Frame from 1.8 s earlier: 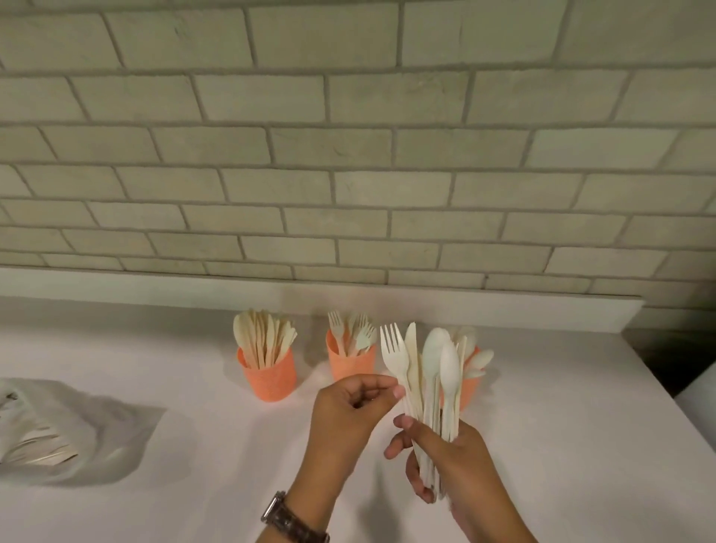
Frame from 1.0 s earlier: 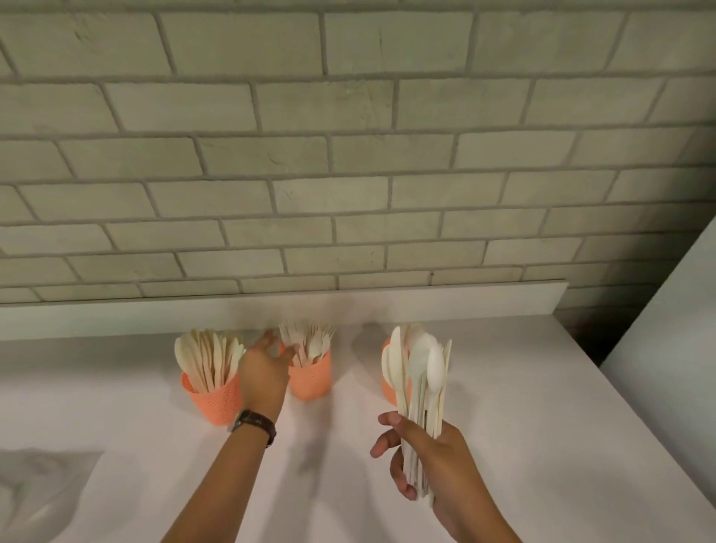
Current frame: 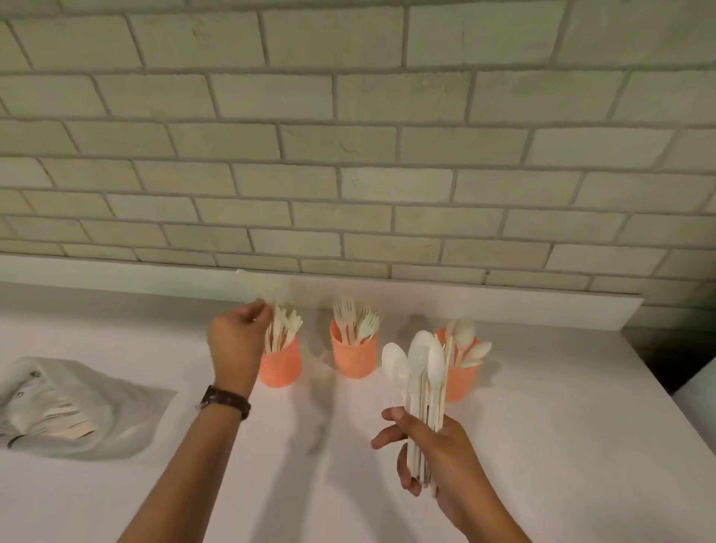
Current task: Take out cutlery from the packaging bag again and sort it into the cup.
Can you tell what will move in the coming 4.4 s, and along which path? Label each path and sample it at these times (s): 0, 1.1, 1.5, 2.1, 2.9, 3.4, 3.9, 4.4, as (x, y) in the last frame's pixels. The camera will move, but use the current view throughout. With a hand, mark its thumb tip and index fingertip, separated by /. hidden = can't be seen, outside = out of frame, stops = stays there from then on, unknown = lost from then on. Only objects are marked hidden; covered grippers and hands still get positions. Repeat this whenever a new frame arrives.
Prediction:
bunch of mixed disposable cutlery: (424, 405) (438, 399) (474, 406) (564, 426) (513, 419) (549, 435) (554, 431) (543, 425)
stack of white plastic spoons: (403, 386) (413, 386) (424, 381) (443, 318) hidden hidden hidden hidden
pair of white plastic spoons: hidden hidden hidden (550, 400) (490, 396) (461, 328) (452, 335) (437, 332)
white plastic spoon: hidden hidden hidden hidden hidden (554, 421) (549, 417) (539, 412)
left hand: (270, 306)/(269, 306) (432, 397)/(420, 404) (425, 386)/(442, 394) (442, 326)/(439, 341) (509, 406)/(501, 402) (461, 325)/(474, 330) (451, 338)/(448, 335) (443, 335)/(438, 336)
right hand: (392, 411)/(382, 419) (400, 431)/(395, 418) (444, 397)/(422, 425) (530, 417)/(506, 418) (459, 439)/(473, 452) (511, 413)/(491, 437) (497, 431)/(533, 455) (486, 429)/(522, 451)

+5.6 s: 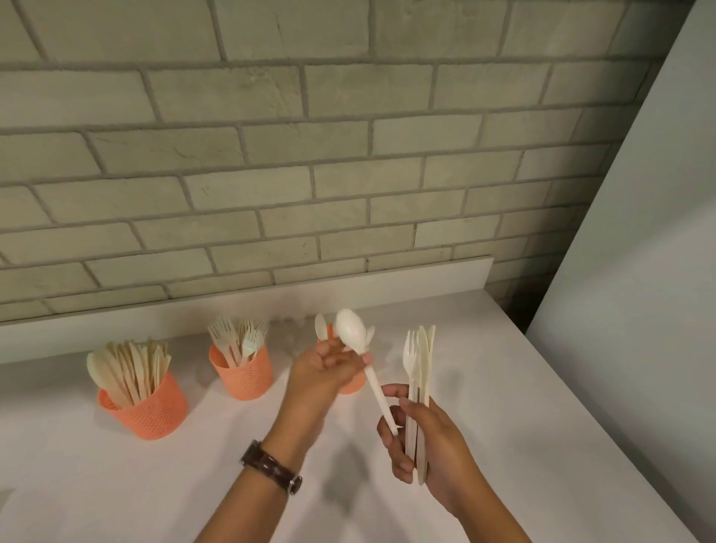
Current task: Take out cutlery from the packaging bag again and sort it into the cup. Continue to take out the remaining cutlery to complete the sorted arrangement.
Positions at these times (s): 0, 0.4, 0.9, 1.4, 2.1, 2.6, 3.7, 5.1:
bunch of mixed disposable cutlery: (418, 401) (427, 400) (396, 388) (331, 393) (237, 344) (232, 348) hidden hidden
white plastic spoon: (366, 365) (329, 317) hidden hidden hidden hidden hidden hidden
pair of cream disposable knives: (425, 386) (431, 387) (391, 385) (265, 401) (45, 463) outside hidden hidden
left hand: (371, 358)/(362, 341) (333, 314)/(325, 311) (397, 407)/(392, 395) (284, 404)/(284, 420) (62, 463)/(53, 472) (13, 401)/(3, 406) outside outside
right hand: (396, 402)/(376, 397) (407, 396)/(391, 396) (379, 408)/(385, 411) (296, 430)/(323, 423) (225, 345)/(224, 353) (212, 361)/(229, 367) outside outside

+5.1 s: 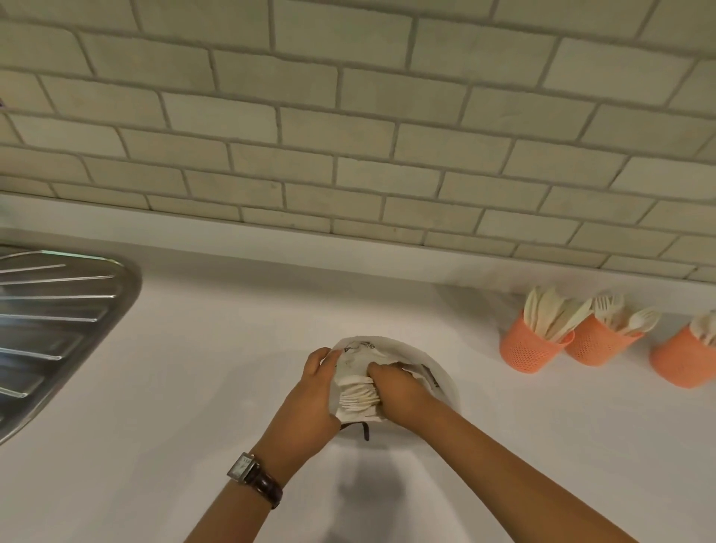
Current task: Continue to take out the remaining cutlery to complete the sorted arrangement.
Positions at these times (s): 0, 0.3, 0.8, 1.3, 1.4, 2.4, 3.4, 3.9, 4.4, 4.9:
translucent plastic packaging bag: (380, 386) (365, 381) (562, 409) stops
large bunch of mixed disposable cutlery: (360, 392) (368, 389) (456, 310) (556, 374) (611, 401) outside outside outside outside outside
few cream disposable knives: hidden hidden hidden hidden hidden outside outside (549, 317) hidden hidden
left hand: (353, 413)/(344, 344) (329, 406)/(333, 343) (319, 340)/(343, 332) (484, 382)/(501, 359) (525, 404)/(546, 380) outside outside (556, 321)/(542, 317) outside outside
right hand: (384, 395)/(373, 378) (376, 400)/(368, 393) (415, 317)/(416, 310) (477, 388)/(484, 365) (526, 409)/(525, 392) outside outside outside outside outside

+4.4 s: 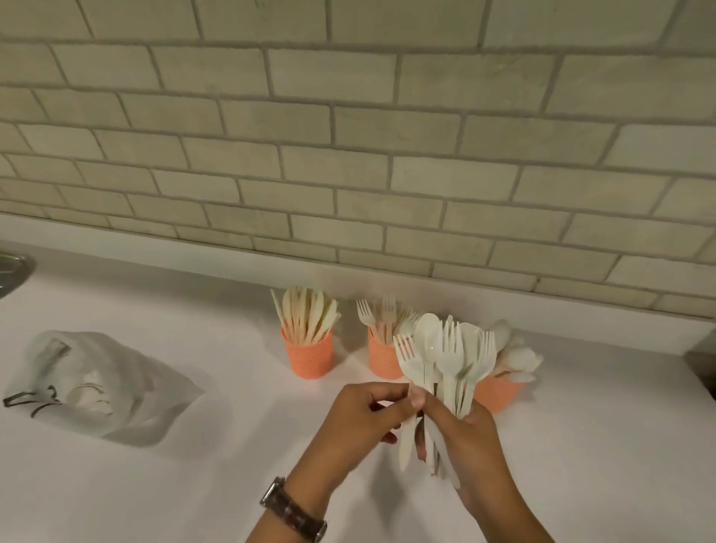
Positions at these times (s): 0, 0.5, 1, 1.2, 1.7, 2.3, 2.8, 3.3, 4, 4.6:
large bunch of mixed disposable cutlery: (446, 392) (443, 401) (463, 397) (469, 395) (475, 404) (531, 408) (522, 419) (610, 458) (583, 434) (470, 418)
cream disposable knife: (409, 423) (366, 368) (298, 322) hidden hidden hidden hidden hidden hidden hidden
white plastic fork: (418, 384) (416, 391) (441, 380) (445, 377) (443, 392) (394, 326) (398, 331) stops
stack of white plastic spoons: hidden hidden hidden (458, 374) (460, 391) (518, 397) (497, 399) (487, 316) (520, 349) hidden
few white plastic forks: hidden hidden hidden hidden hidden hidden hidden (616, 445) (578, 418) (455, 405)
left hand: (422, 396)/(428, 395) (367, 379)/(371, 363) (300, 334)/(300, 332) (310, 337)/(294, 328) (448, 401)/(447, 404) (389, 332)/(393, 325) (494, 405)/(499, 423) (483, 317)/(490, 315) (551, 414)/(548, 418) (458, 413)/(450, 389)
right hand: (411, 388)/(406, 401) (410, 397)/(413, 416) (434, 383)/(427, 392) (432, 388)/(435, 401) (423, 413)/(428, 407) (477, 403)/(484, 413) (468, 433)/(468, 437) (569, 435)/(540, 446) (520, 449)/(528, 438) (415, 466)/(421, 413)

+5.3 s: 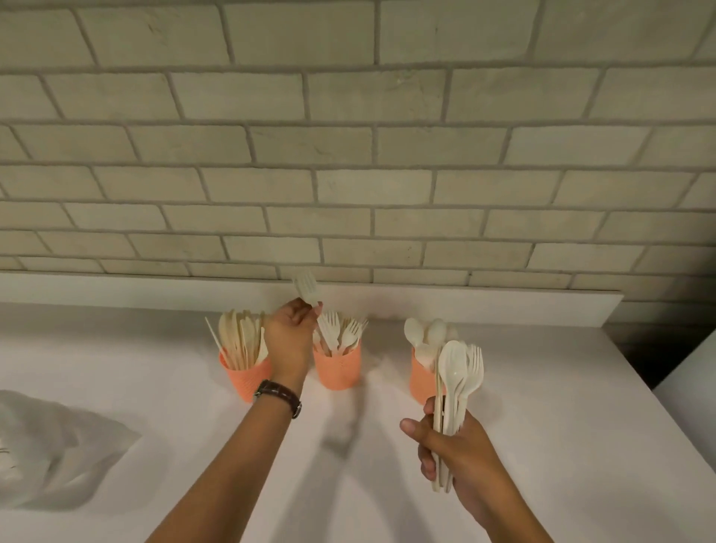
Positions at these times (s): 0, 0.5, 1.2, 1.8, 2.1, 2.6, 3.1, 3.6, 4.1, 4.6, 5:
large bunch of mixed disposable cutlery: (451, 412) (443, 409) (415, 399) (405, 412) (422, 413) (440, 404) (421, 404) (413, 409) (414, 411) (407, 411) (470, 337)
few white plastic forks: (318, 312) (323, 342) hidden hidden hidden hidden hidden hidden hidden hidden hidden
stack of white plastic forks: (465, 394) (457, 392) (399, 401) (289, 362) (278, 331) (334, 343) hidden hidden hidden hidden hidden
small bunch of cream disposable knives: hidden hidden hidden hidden hidden (428, 397) (405, 398) (395, 404) (395, 406) (384, 409) (339, 387)
left hand: (318, 307)/(317, 314) (342, 346)/(317, 324) (410, 412)/(410, 409) (297, 365)/(294, 362) (285, 329)/(278, 323) (338, 349)/(333, 351) (411, 410)/(412, 405) (408, 416)/(417, 405) (410, 416)/(413, 397) (391, 410)/(397, 397) (342, 387)/(351, 377)
right hand: (400, 435)/(422, 416) (395, 429)/(404, 404) (382, 440)/(390, 399) (395, 411)/(381, 413) (406, 411)/(399, 407) (439, 395)/(417, 400) (415, 400)/(403, 404) (408, 408)/(390, 424) (409, 408)/(391, 426) (405, 414)/(404, 422) (469, 337)/(465, 343)

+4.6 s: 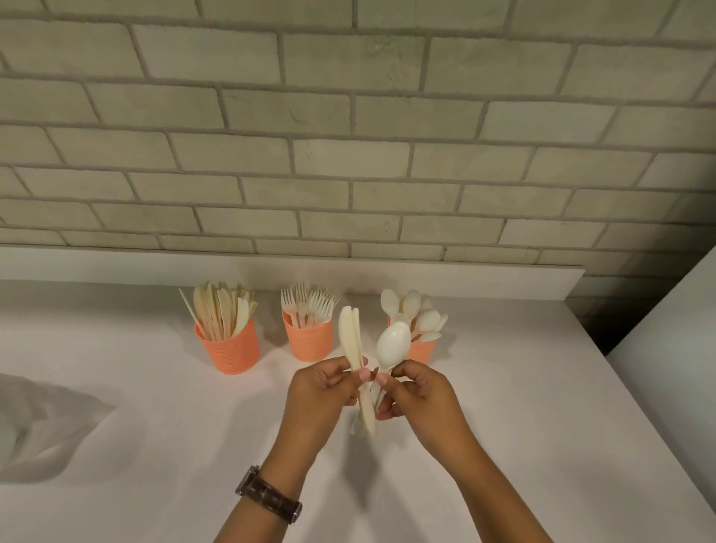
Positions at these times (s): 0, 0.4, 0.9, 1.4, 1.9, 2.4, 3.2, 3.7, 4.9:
translucent plastic packaging bag: (43, 423) (43, 423) (43, 423) (43, 423) (43, 423) (43, 423) outside outside outside
large bunch of mixed disposable cutlery: (381, 372) (442, 304) (411, 319) hidden hidden hidden hidden hidden hidden
small bunch of cream disposable knives: (359, 369) (315, 350) (316, 358) (287, 365) (201, 314) hidden hidden hidden hidden
left hand: (366, 370)/(372, 357) (318, 350)/(327, 341) (320, 359)/(328, 348) (293, 371)/(296, 366) (212, 323)/(212, 327) (165, 350)/(172, 337) outside outside outside
right hand: (379, 374)/(378, 382) (441, 303)/(438, 310) (406, 326)/(413, 324) (386, 386)/(380, 384) (373, 456)/(364, 459) (288, 466)/(277, 469) outside (12, 453)/(8, 410) outside

